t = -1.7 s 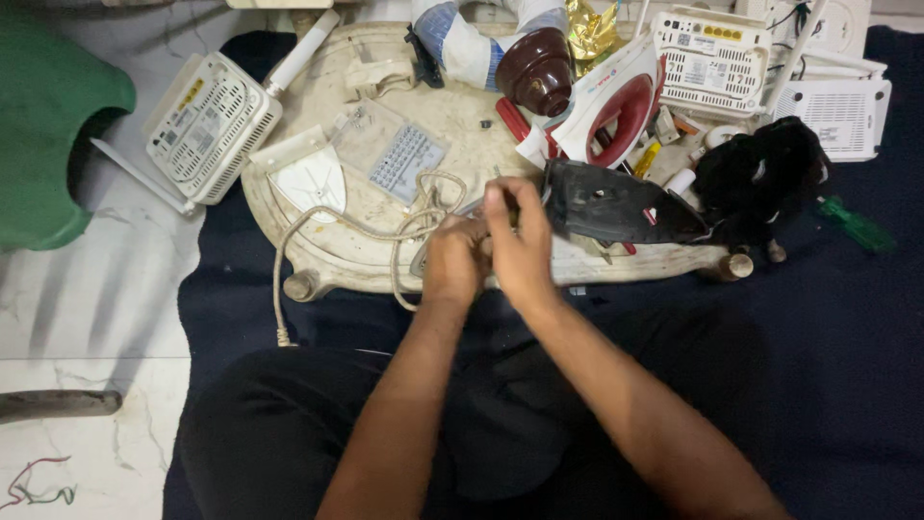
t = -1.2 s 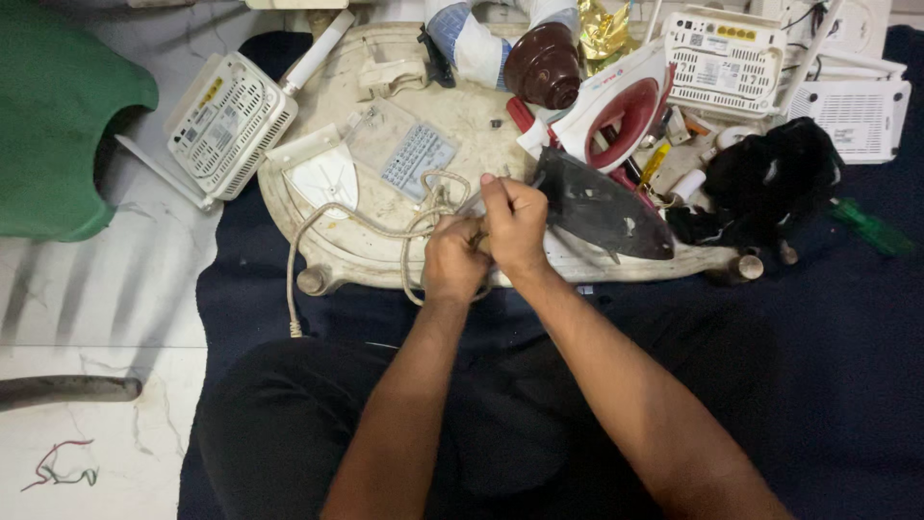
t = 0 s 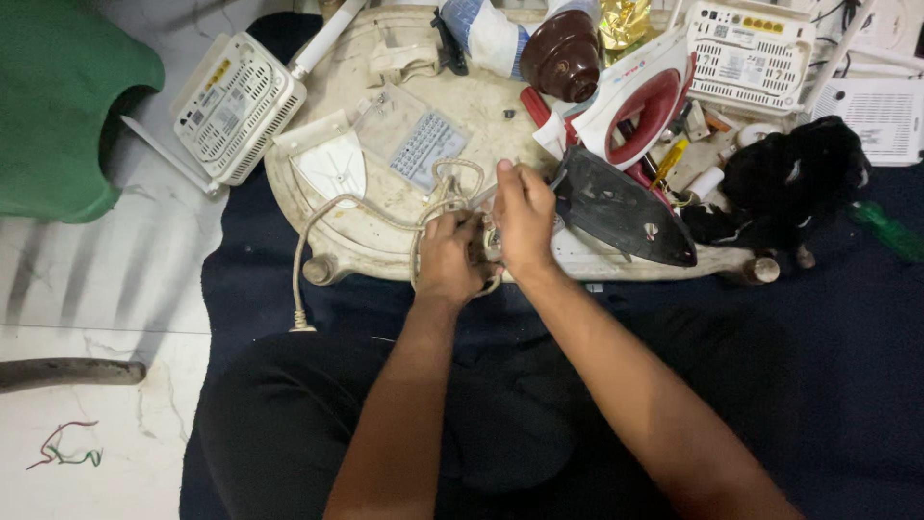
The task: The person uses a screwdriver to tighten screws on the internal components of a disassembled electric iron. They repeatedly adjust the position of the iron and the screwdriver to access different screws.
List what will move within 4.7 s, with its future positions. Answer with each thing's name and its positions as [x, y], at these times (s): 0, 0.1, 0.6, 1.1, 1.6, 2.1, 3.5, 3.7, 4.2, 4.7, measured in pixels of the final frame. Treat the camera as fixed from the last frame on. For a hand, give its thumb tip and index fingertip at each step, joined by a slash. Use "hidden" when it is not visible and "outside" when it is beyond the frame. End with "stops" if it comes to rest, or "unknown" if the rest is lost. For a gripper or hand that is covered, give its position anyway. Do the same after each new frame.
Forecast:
green-handled screwdriver: hidden hidden hidden hidden [556, 197] hidden hidden hidden [602, 212] [565, 231]
grey metal iron soleplate: [487, 240] [485, 239] [489, 240] [485, 241] [503, 223] [505, 215] [511, 214] [522, 213] [515, 204] [493, 214]
left hand: [496, 273]/[481, 219] [495, 273]/[481, 223] [498, 275]/[481, 221] [494, 275]/[482, 225] [488, 269]/[475, 206] [489, 256]/[460, 210] [474, 214]/[480, 193] [489, 213]/[486, 191] [476, 202]/[469, 182] [466, 196]/[431, 161]
right hand: [506, 164]/[504, 199] [493, 170]/[495, 207] [486, 176]/[508, 211] [470, 187]/[500, 212] [564, 136]/[560, 159] [539, 223]/[547, 214] [536, 230]/[537, 202] [540, 226]/[551, 195] [560, 229]/[563, 191] [529, 260]/[532, 228]

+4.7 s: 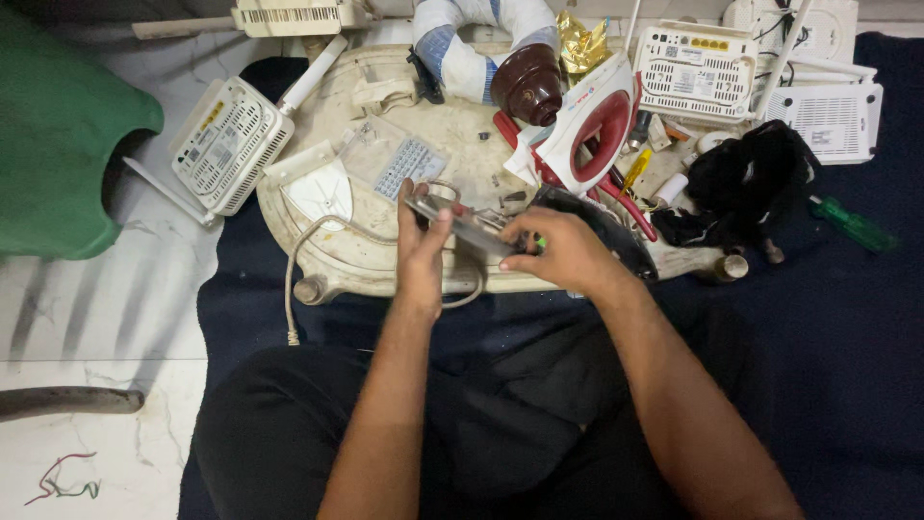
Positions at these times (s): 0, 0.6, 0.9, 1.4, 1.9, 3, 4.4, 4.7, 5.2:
green-handled screwdriver: [537, 241] [510, 239] [513, 235] [530, 232] [533, 230] [608, 196] [527, 234] stops
left hand: [442, 212]/[410, 183] [419, 203]/[436, 173] [433, 203]/[448, 174] [482, 232]/[456, 178] [489, 253]/[454, 176] [486, 248]/[451, 178] [470, 232]/[447, 179] stops
right hand: [505, 270]/[506, 240] [472, 246]/[472, 210] [473, 244]/[478, 201] [489, 240]/[483, 205] [495, 233]/[490, 206] [578, 198]/[586, 179] [491, 241]/[484, 214] [491, 232]/[488, 214] [493, 228]/[490, 210]

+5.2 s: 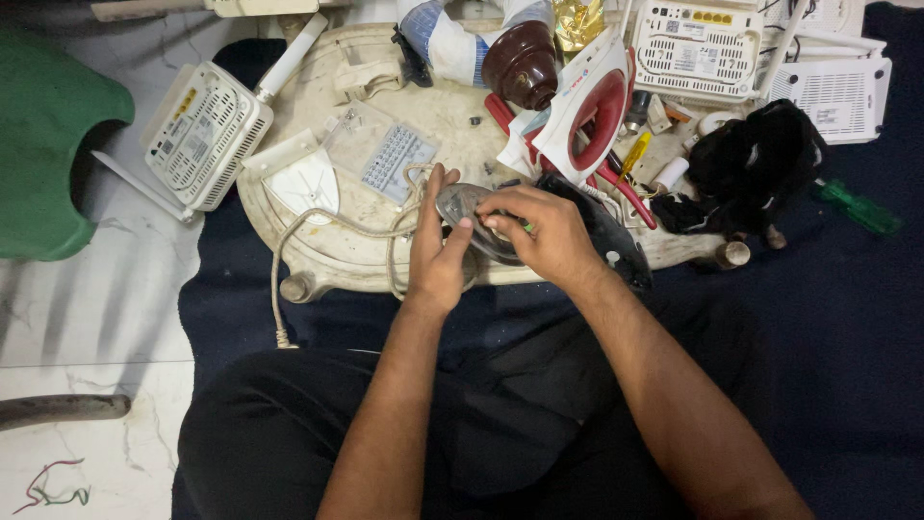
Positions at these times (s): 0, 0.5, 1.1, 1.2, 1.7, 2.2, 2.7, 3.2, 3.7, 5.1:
green-handled screwdriver: [525, 227] [527, 225] [524, 228] [523, 229] [520, 230] [515, 225] [518, 222] [528, 222] [487, 219] [495, 216]
grey metal iron soleplate: [478, 221] [478, 220] [473, 220] [473, 220] [468, 219] [467, 220] [466, 220] [464, 222] [450, 228] [452, 223]
left hand: [469, 220]/[436, 165] [469, 221]/[437, 168] [462, 218]/[430, 168] [463, 219]/[431, 168] [457, 218]/[429, 168] [469, 228]/[441, 174] [459, 224]/[426, 175] [431, 237]/[427, 188] [413, 238]/[411, 203] [428, 232]/[418, 192]
right hand: [489, 222]/[485, 202] [490, 223]/[486, 204] [486, 229]/[480, 210] [486, 229]/[481, 211] [487, 227]/[479, 207] [481, 218]/[475, 198] [483, 217]/[476, 197] [575, 158]/[548, 154] [505, 190]/[499, 188] [492, 226]/[492, 211]

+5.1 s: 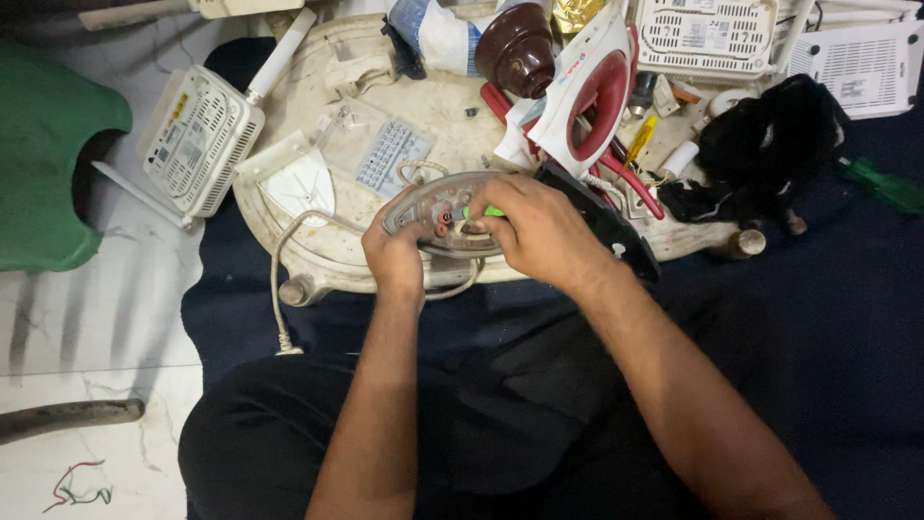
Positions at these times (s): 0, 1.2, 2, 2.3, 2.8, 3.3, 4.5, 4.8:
green-handled screwdriver: [487, 212] [555, 174] [551, 160] [522, 177] [519, 178] [511, 179] [543, 170] [534, 173]
grey metal iron soleplate: [448, 218] [500, 202] [473, 204] [466, 201] [468, 200] [468, 201] [461, 217] [460, 218]
left hand: [423, 229]/[413, 188] [490, 235]/[473, 186] [456, 208]/[445, 174] [438, 204]/[430, 170] [446, 203]/[437, 178] [450, 204]/[443, 181] [451, 235]/[447, 204] [463, 236]/[464, 213]
right hand: [484, 222]/[483, 207] [560, 137]/[561, 139] [550, 146]/[520, 154] [502, 172]/[488, 168] [499, 173]/[489, 169] [484, 184]/[482, 173] [515, 174]/[511, 177] [508, 180]/[510, 180]

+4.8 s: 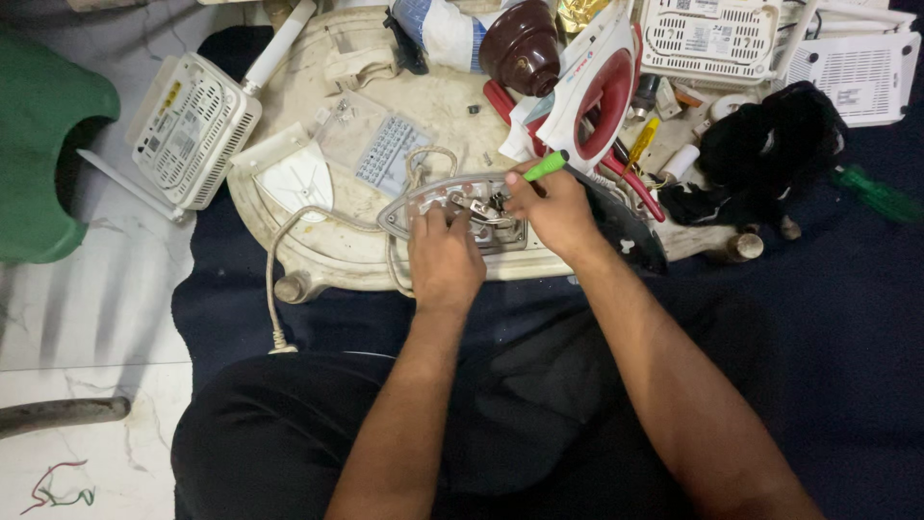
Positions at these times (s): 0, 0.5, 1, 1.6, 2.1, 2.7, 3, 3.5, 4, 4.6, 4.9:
green-handled screwdriver: [537, 170] [525, 175] [524, 178] [513, 189] [514, 191] [512, 182] [503, 178] [511, 182] [511, 178] [527, 157] [528, 168]
left hand: [465, 233]/[466, 210] [469, 236]/[468, 210] [467, 233]/[466, 210] [472, 239]/[468, 211] [469, 238]/[466, 212] [478, 225]/[478, 203] [473, 226]/[475, 218] [478, 219]/[477, 206] stops
right hand: [511, 177]/[512, 177] [499, 184]/[504, 180] [500, 191]/[507, 183] [491, 201]/[497, 193] [497, 203]/[497, 195] [494, 200]/[495, 194] [480, 196]/[495, 188] [491, 197]/[494, 192] [489, 196]/[489, 191] [503, 173]/[505, 167] [503, 184]/[505, 175]

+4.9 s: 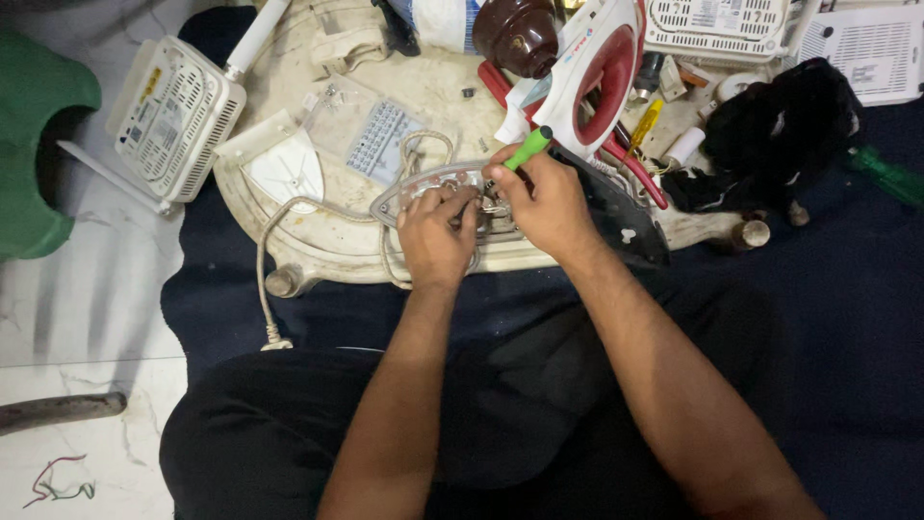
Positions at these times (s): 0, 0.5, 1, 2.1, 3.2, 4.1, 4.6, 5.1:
green-handled screwdriver: [521, 153] [496, 171] [497, 170] [498, 168] [529, 143] [532, 152] [501, 183] [496, 198]
left hand: [475, 207]/[474, 194] [473, 208]/[471, 194] [473, 207]/[472, 194] [473, 207]/[472, 194] [481, 201]/[474, 186] [478, 200]/[477, 189] [444, 179]/[445, 169] [458, 196]/[461, 179]
right hand: [496, 170]/[498, 161] [475, 186]/[482, 174] [480, 189]/[485, 181] [481, 191]/[484, 179] [499, 167]/[495, 167] [494, 179]/[490, 178] [505, 185]/[496, 178] [490, 207]/[493, 189]

